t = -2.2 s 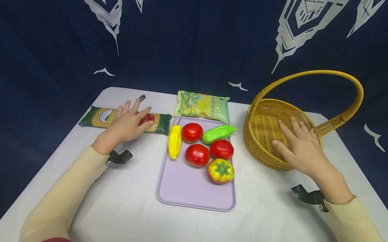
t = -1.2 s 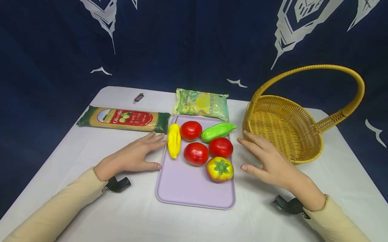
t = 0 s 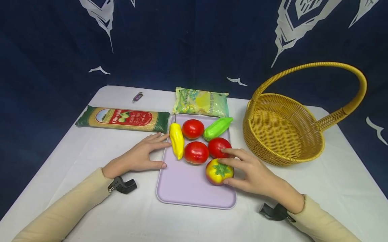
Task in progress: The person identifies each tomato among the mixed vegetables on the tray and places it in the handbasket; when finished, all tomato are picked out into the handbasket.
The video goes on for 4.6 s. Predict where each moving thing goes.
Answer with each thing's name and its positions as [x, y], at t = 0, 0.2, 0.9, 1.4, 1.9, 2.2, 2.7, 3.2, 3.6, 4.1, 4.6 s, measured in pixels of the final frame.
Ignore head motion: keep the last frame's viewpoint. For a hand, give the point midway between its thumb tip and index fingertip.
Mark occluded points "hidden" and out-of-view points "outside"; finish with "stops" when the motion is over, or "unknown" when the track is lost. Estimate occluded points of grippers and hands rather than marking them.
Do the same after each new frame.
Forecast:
yellow-red tomato with green top: [219, 172] [218, 173] [216, 171] [217, 171] [237, 153] [254, 138] [273, 125] [270, 124] [266, 127] [265, 130] [265, 131]
right hand: [225, 172] [223, 175] [220, 173] [221, 174] [243, 156] [262, 141] [280, 125] [274, 122] [269, 125] [267, 127] [268, 129]

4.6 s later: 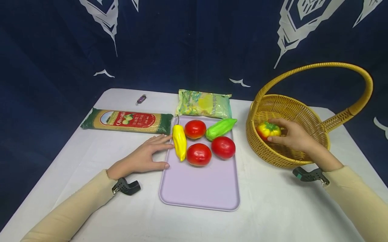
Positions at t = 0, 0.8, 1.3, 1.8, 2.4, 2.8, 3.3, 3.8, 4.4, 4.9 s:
red tomato: [224, 147] [224, 147] [224, 147] [224, 147] [224, 147] [224, 147] [223, 148] [223, 147] [223, 147] [228, 141]
right hand: [272, 130] [270, 131] [273, 129] [271, 122] [232, 142] [226, 147] [226, 148] [226, 147] [226, 147] [233, 141]

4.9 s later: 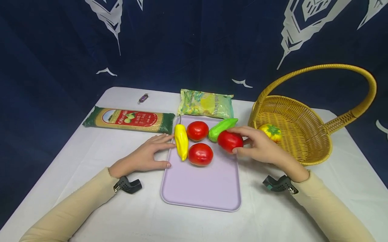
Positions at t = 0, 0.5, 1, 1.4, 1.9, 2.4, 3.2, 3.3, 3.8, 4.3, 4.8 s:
red tomato: [230, 141] [259, 128] [284, 123] [292, 123] [292, 125] [290, 128] [289, 131] stops
right hand: [235, 141] [265, 128] [291, 121] [298, 119] [296, 120] [292, 124] [290, 127] [290, 127] [290, 125] [291, 125] [293, 123]

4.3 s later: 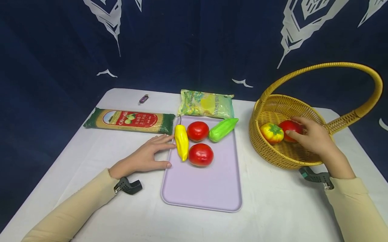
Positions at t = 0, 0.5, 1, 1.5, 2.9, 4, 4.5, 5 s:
right hand: [292, 124] [294, 122] [295, 120] [297, 118] [221, 138] [203, 157] stops

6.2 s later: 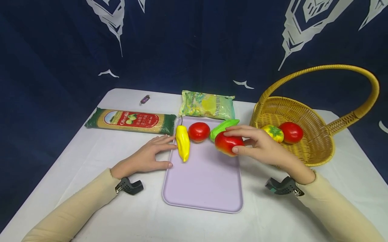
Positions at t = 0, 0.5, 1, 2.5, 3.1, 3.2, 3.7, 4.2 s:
red tomato: [229, 144] [254, 138] [279, 135] [283, 143] [273, 136] [272, 136] [270, 133] [268, 135]
right hand: [233, 143] [258, 136] [284, 134] [286, 141] [275, 134] [273, 133] [270, 131] [270, 135]

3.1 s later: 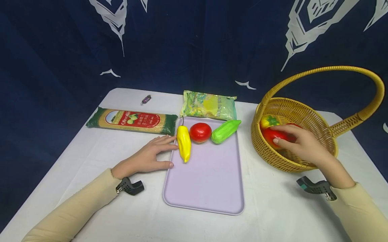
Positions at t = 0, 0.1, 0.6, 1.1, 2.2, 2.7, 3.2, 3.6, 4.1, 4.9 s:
right hand: [277, 135] [276, 134] [272, 133] [272, 136] [272, 136] [273, 134] [274, 131] [267, 129] [246, 130] [205, 124]

